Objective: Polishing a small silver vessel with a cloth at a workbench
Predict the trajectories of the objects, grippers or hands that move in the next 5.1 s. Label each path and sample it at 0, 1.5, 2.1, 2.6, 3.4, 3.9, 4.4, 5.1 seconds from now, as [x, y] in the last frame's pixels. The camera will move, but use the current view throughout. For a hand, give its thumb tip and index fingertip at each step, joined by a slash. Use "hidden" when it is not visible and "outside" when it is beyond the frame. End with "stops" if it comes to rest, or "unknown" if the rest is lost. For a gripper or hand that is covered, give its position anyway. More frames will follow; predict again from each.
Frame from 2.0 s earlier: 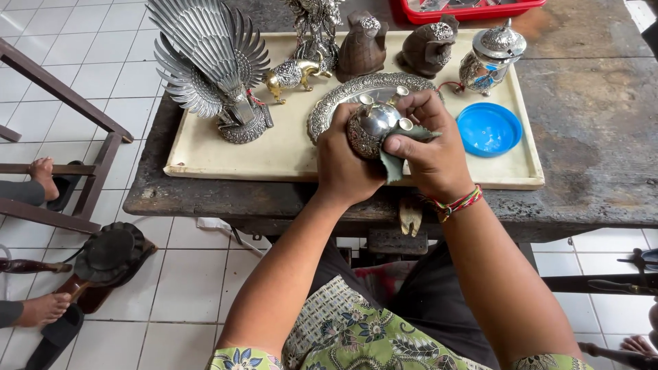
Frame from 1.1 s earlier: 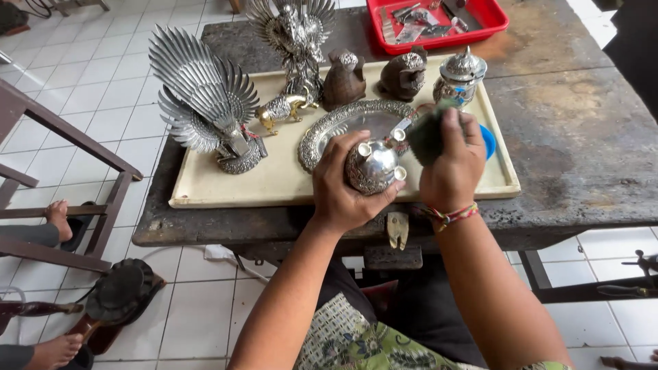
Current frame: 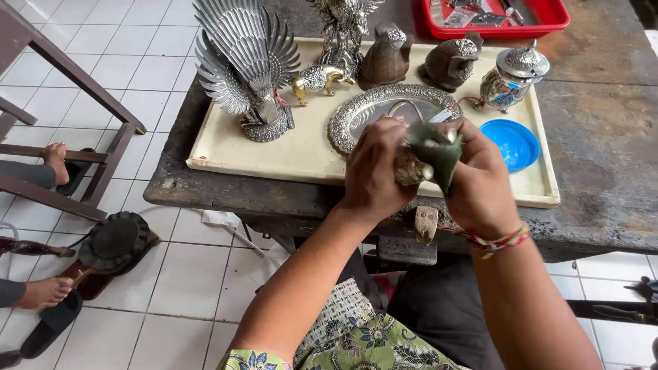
small ornate three-footed silver vessel: [412, 161] [416, 164] [428, 169] [422, 172] [416, 162] [416, 148] [409, 137] [413, 141]
green polishing cloth with zigzag edges: [436, 152] [440, 160] [444, 164] [441, 166] [445, 170] [434, 145] [430, 137] [432, 137]
left hand: [416, 157]/[406, 131] [428, 161]/[411, 137] [431, 165]/[420, 141] [437, 176]/[417, 143] [445, 179]/[412, 137] [435, 161]/[414, 105] [433, 150]/[416, 104] [435, 157]/[409, 109]
right hand: [426, 144]/[436, 141] [427, 159]/[435, 147] [437, 155]/[444, 148] [429, 160]/[438, 149] [428, 167]/[427, 145] [439, 142]/[426, 130] [428, 131]/[417, 116] [433, 131]/[452, 131]

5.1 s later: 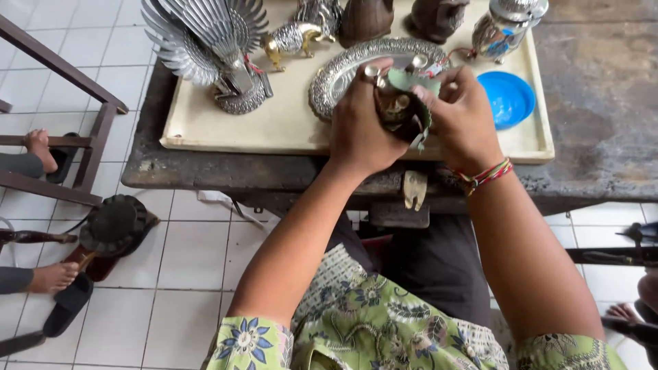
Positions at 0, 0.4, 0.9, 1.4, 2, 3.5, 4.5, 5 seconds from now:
small ornate three-footed silver vessel: [396, 101] [396, 112] [394, 109] [398, 119] [392, 105] [395, 124] stops
green polishing cloth with zigzag edges: [416, 95] [423, 123] [422, 115] [421, 122] [411, 124] [418, 143] [418, 137] [424, 135]
left hand: [420, 117]/[389, 64] [415, 128]/[396, 87] [418, 114]/[395, 68] [415, 126]/[391, 92] [418, 125]/[389, 83] [417, 133]/[387, 105] [413, 142]/[387, 99] [415, 142]/[389, 101]
right hand: [417, 88]/[438, 87] [419, 114]/[407, 81] [421, 101]/[407, 71] [417, 114]/[407, 87] [405, 103]/[410, 82] [412, 128]/[403, 96] [413, 128]/[402, 98] [409, 142]/[404, 99]

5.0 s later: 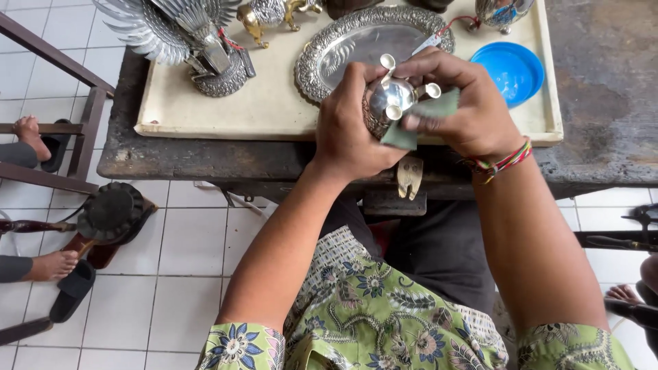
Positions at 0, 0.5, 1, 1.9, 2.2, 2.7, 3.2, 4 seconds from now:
green polishing cloth with zigzag edges: [419, 116] [421, 113] [416, 121] [437, 110] [419, 121] [434, 104] [423, 111] [504, 104]
left hand: [410, 124]/[381, 79] [408, 120]/[383, 83] [417, 127]/[382, 83] [426, 129]/[383, 76] [424, 124]/[382, 80] [422, 121]/[383, 77] [413, 125]/[380, 78] [413, 124]/[382, 75]
right hand: [403, 124]/[398, 76] [395, 126]/[403, 75] [397, 119]/[400, 80] [414, 122]/[397, 77] [406, 112]/[399, 73] [406, 115]/[403, 78] [394, 135]/[403, 74] [494, 102]/[478, 83]

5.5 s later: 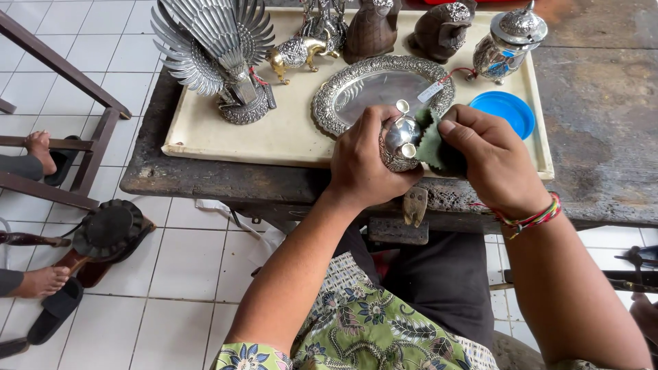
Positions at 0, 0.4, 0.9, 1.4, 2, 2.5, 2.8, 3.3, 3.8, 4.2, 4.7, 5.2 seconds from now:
green polishing cloth with zigzag edges: [434, 144] [443, 146] [443, 129] [440, 143] [435, 126] [440, 136] [441, 137] [430, 142] [433, 134] [426, 129] [417, 134] [413, 126]
left hand: [422, 159]/[394, 114] [438, 164]/[398, 115] [432, 161]/[395, 114] [421, 161]/[397, 117] [425, 162]/[392, 117] [426, 165]/[396, 118] [423, 163]/[396, 114] [432, 167]/[396, 117] [425, 164]/[398, 114] [421, 164]/[396, 117] [421, 163]/[394, 115] [426, 159]/[395, 115]
right hand: [440, 122]/[450, 145] [446, 128]/[447, 138] [457, 140]/[464, 109] [430, 128]/[438, 143] [429, 127]/[440, 117] [433, 139]/[450, 137] [448, 127]/[447, 135] [441, 129]/[439, 145] [443, 126]/[449, 112] [444, 130]/[442, 118] [432, 138]/[432, 127] [433, 121]/[423, 116]

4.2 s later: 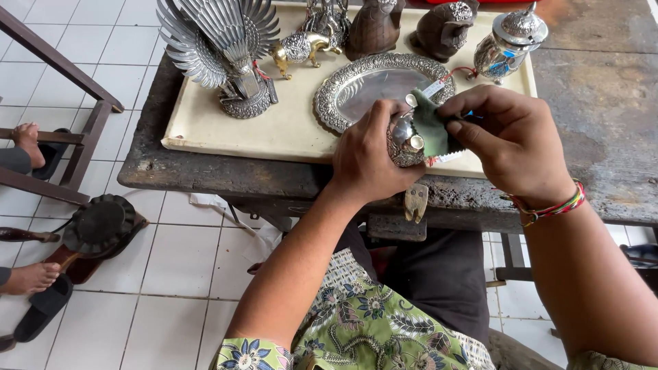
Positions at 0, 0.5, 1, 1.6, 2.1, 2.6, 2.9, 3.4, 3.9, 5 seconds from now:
small ornate three-footed silver vessel: [406, 140] [406, 139] [406, 137] [405, 137] [406, 138] [404, 139] [406, 137] [408, 137] [411, 115] [395, 95]
green polishing cloth with zigzag edges: [430, 125] [421, 130] [418, 121] [419, 118] [418, 119] [423, 121] [421, 116] [424, 117] [432, 102] [417, 67]
left hand: [424, 160]/[401, 113] [423, 159]/[398, 111] [429, 154]/[400, 111] [426, 152]/[396, 108] [428, 152]/[397, 113] [424, 154]/[399, 114] [430, 153]/[400, 111] [430, 150]/[402, 110] [429, 138]/[407, 89] [422, 109]/[391, 67]
right hand: [448, 126]/[446, 114] [436, 134]/[436, 123] [438, 117]/[429, 111] [446, 118]/[434, 114] [444, 121]/[436, 118] [447, 122]/[439, 124] [438, 116]/[434, 116] [442, 121]/[448, 122] [444, 102]/[447, 95] [436, 76]/[432, 68]

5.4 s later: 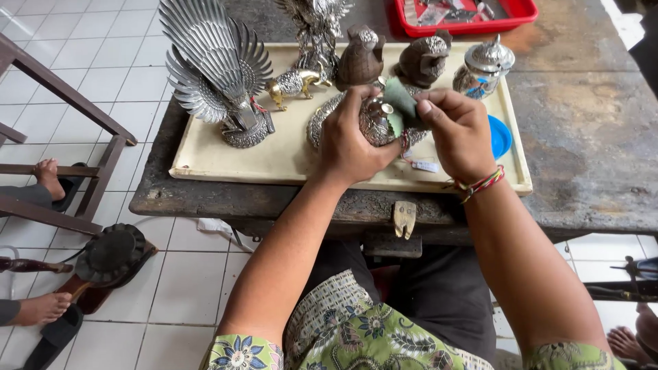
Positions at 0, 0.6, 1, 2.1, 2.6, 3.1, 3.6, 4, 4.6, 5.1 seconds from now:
green polishing cloth with zigzag edges: [400, 104] [403, 113] [405, 115] [397, 84] [394, 93] [406, 73] [415, 61] [390, 90] [388, 95] [393, 99]
left hand: [403, 134]/[377, 94] [398, 135]/[377, 92] [394, 137]/[375, 92] [404, 141]/[380, 101] [404, 141]/[381, 103] [402, 142]/[382, 98] [401, 144]/[381, 98] [402, 143]/[374, 105] [406, 146]/[365, 89] [407, 149]/[367, 90]
right hand: [420, 104]/[414, 102] [412, 91]/[406, 119] [420, 99]/[417, 123] [403, 82]/[411, 94] [396, 85]/[392, 76] [407, 69]/[407, 71] [436, 51]/[434, 49] [411, 71]/[404, 97] [393, 84]/[402, 57] [394, 89]/[411, 64]

